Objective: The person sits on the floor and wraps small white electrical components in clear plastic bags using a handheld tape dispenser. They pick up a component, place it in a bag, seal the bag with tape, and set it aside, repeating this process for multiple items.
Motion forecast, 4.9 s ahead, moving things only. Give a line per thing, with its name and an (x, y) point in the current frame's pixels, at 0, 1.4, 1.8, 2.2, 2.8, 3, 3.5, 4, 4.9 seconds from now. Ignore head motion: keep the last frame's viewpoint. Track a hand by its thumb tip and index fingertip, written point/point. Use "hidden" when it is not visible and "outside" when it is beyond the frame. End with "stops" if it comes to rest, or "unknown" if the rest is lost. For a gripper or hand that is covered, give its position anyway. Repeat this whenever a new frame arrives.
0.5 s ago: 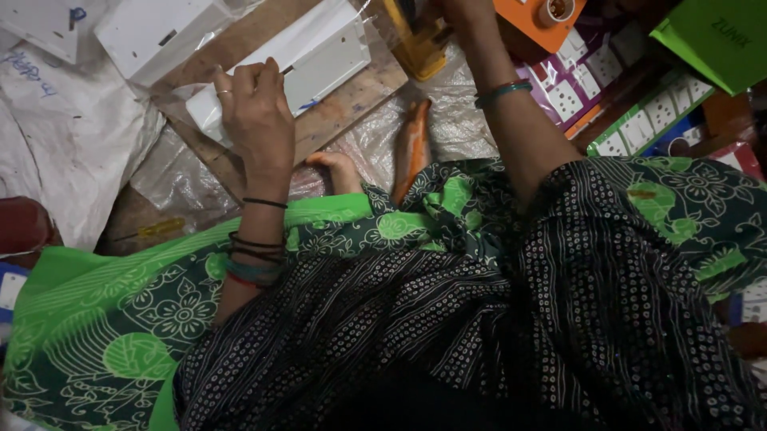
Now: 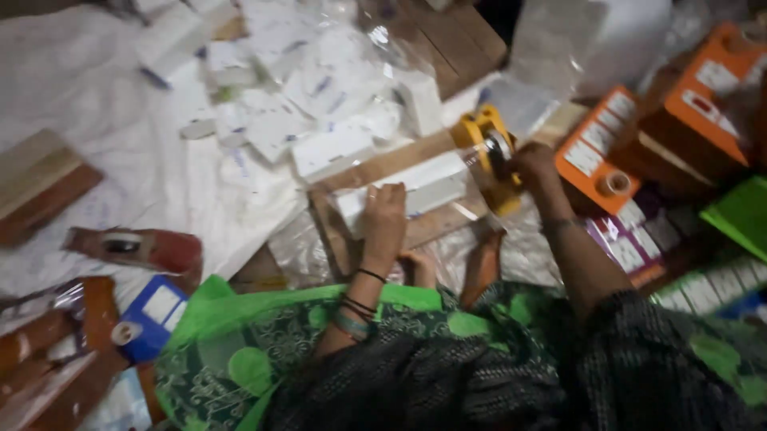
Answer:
long white switch box in clear plastic bag: (404, 194) (407, 194) (397, 197) (398, 195) (399, 196) (397, 195) (397, 194) (403, 194) (388, 203)
strip of clear tape: hidden hidden hidden hidden hidden (506, 198) (459, 161) hidden hidden
left hand: (397, 206)/(401, 185) (399, 215)/(400, 195) (393, 197)/(394, 189) (401, 193)/(400, 189) (399, 195)/(402, 189) (398, 195)/(402, 190) (396, 203)/(408, 175) (402, 195)/(406, 171) (356, 207)/(361, 180)
right hand: (496, 164)/(506, 156) (523, 170)/(526, 172) (513, 202)/(517, 203) (511, 205)/(508, 204) (506, 209)/(504, 209) (508, 199)/(508, 199) (424, 177)/(432, 174) (422, 186)/(447, 187) (405, 210)/(394, 178)

